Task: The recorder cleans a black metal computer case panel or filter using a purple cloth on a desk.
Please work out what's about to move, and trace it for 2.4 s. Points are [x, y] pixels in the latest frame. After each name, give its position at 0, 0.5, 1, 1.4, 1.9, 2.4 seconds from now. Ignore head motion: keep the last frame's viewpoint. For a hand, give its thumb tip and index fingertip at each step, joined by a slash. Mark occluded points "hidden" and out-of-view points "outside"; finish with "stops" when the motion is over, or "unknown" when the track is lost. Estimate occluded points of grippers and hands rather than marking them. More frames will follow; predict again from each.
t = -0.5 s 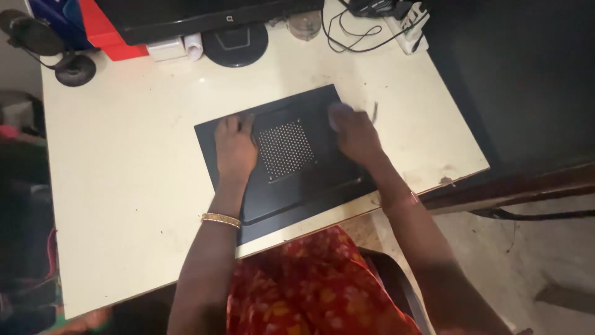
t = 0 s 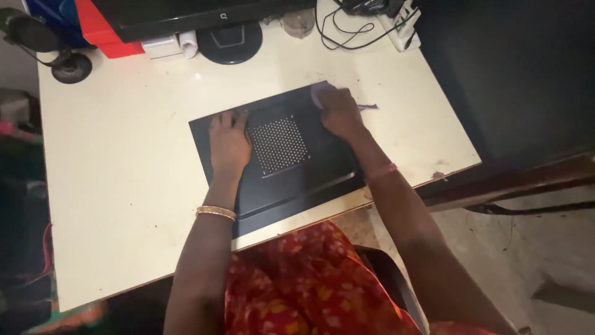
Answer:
purple cloth: [324, 95] [353, 145] [327, 148] [321, 151] [338, 134] [274, 158]
left hand: [245, 130]/[245, 111] [297, 178]/[294, 152] [306, 193]/[298, 160] [305, 195]/[297, 162] [307, 195]/[292, 154] [256, 163]/[244, 141]
right hand: [326, 108]/[319, 94] [355, 161]/[342, 144] [331, 174]/[317, 154] [326, 163]/[310, 147] [330, 157]/[319, 137] [286, 170]/[268, 163]

